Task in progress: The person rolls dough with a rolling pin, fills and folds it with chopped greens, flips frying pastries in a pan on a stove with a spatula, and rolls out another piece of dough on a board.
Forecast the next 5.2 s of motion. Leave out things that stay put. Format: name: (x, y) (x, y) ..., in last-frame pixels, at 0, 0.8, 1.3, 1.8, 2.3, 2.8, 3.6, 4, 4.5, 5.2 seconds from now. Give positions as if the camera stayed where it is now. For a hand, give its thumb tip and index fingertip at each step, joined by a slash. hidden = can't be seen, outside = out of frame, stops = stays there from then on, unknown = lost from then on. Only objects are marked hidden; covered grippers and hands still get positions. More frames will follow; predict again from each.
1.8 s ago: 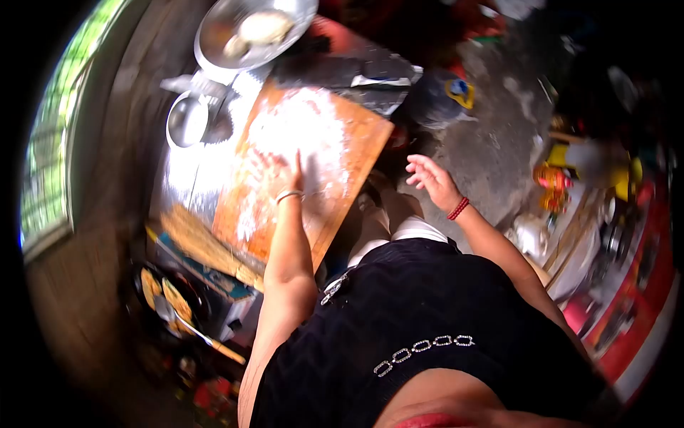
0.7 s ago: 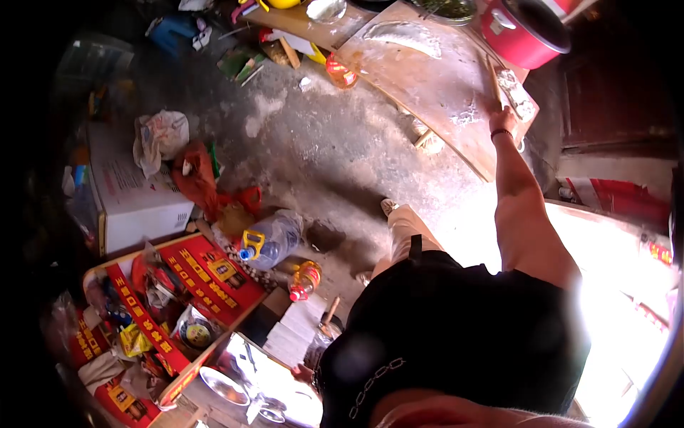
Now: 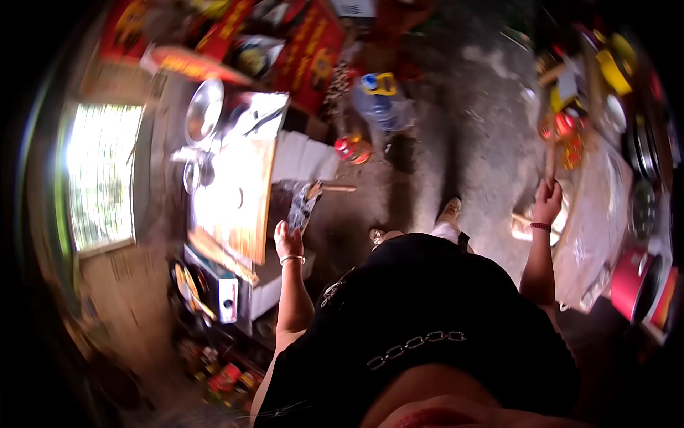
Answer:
wooden rolling pin: (550, 160) (234, 214) (239, 200) (235, 201) (237, 205) (238, 205) (247, 140) (247, 142) (245, 142) (236, 164)
flattened piece of dough: (229, 198) (229, 198) (229, 198) (229, 198) (229, 198) (229, 198) (212, 185) (248, 182) (250, 183) (244, 199)
left hand: (296, 229)/(284, 222) (233, 250)/(223, 249) (232, 210)/(229, 210) (231, 209)/(228, 210) (234, 215)/(232, 216) (242, 223)/(235, 223) (211, 188)/(212, 183) (247, 185)/(247, 186) (251, 185)/(251, 183) (236, 214)/(235, 214)
right hand: (544, 180)/(551, 180) (246, 200)/(242, 192) (239, 194)/(234, 183) (239, 198)/(228, 183) (240, 198)/(227, 180) (244, 194)/(230, 188) (257, 160)/(259, 157) (257, 161)/(259, 158) (255, 162)/(258, 158) (248, 171)/(248, 164)

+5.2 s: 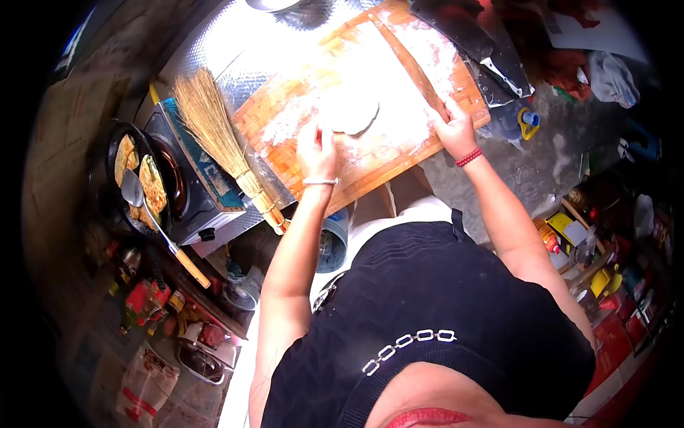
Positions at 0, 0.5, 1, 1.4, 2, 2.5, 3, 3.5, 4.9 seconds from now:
wooden rolling pin: (409, 67) (432, 57) (360, 98) (334, 73) (339, 100) (351, 120) (353, 130) (357, 130) (365, 135)
flattened piece of dough: (352, 109) (367, 108) (353, 103) stops
left hand: (329, 128)/(322, 123) (358, 94)/(346, 85) (309, 111)/(296, 93) (295, 57)/(270, 55) (311, 103)/(291, 93) (335, 141)/(313, 127) (337, 145)/(315, 134) (343, 150)/(321, 139) (363, 173)/(336, 152)
right hand: (428, 110)/(432, 96) (432, 101)/(433, 98) (409, 124)/(409, 103) (346, 49)/(350, 9) (363, 97)/(365, 52) (383, 124)/(385, 76) (386, 129)/(382, 81) (392, 131)/(383, 87) (408, 144)/(397, 98)

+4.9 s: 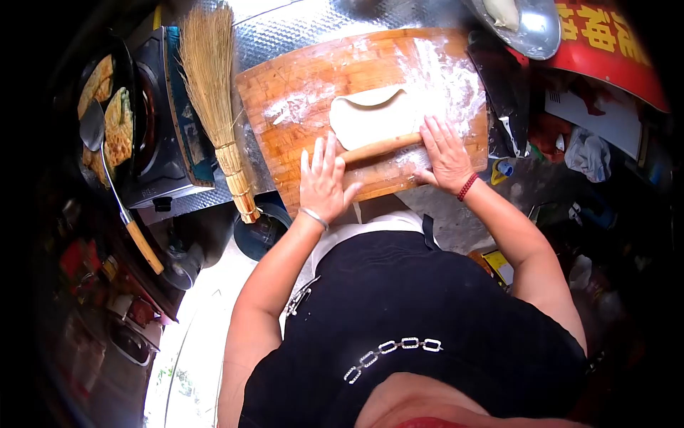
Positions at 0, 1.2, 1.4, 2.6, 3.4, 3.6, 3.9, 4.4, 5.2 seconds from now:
wooden rolling pin: (379, 148) (428, 72) (426, 84) (426, 84) (512, 135) (507, 129) (498, 120) (485, 116) (483, 122)
flattened piece of dough: (372, 120) (378, 121) (387, 116) (372, 120) (422, 101) (418, 106) (367, 104) (354, 115) (373, 102)
left hand: (362, 184)/(340, 154) (388, 97)/(390, 93) (392, 94)/(391, 86) (344, 129)/(337, 121) (464, 130)/(468, 112) (458, 139)/(457, 117) (405, 144)/(409, 126) (363, 98)/(354, 86) (408, 126)/(408, 111)
right hand: (414, 170)/(423, 125) (450, 119)/(460, 100) (410, 119)/(431, 83) (413, 111)/(420, 99) (491, 172)/(500, 167) (487, 168)/(494, 163) (482, 165)/(490, 158) (466, 156)/(472, 149) (463, 166)/(468, 158)

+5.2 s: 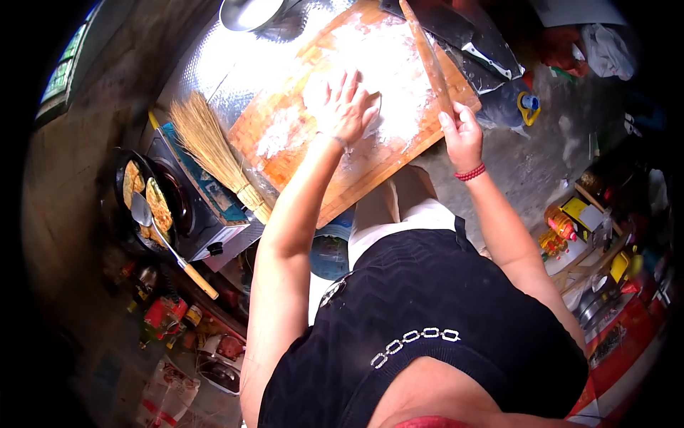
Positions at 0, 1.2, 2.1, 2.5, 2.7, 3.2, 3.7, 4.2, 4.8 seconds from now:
wooden rolling pin: (429, 61) (375, 85) (312, 70) (337, 114) (303, 81) (286, 88) (300, 75) (294, 80) (306, 83)
left hand: (371, 106)/(364, 93) (371, 155)/(365, 128) (283, 71)/(256, 71) (335, 143)/(308, 132) (274, 87)/(249, 89) (259, 97)/(240, 100) (270, 77)/(249, 78) (258, 83)/(234, 89) (275, 86)/(249, 86)
right hand: (441, 115)/(444, 105) (424, 116)/(421, 100) (321, 53)/(311, 18) (366, 111)/(352, 65) (310, 54)/(300, 17) (292, 63)/(287, 35) (315, 54)/(315, 15) (307, 56)/(306, 18) (327, 59)/(321, 22)

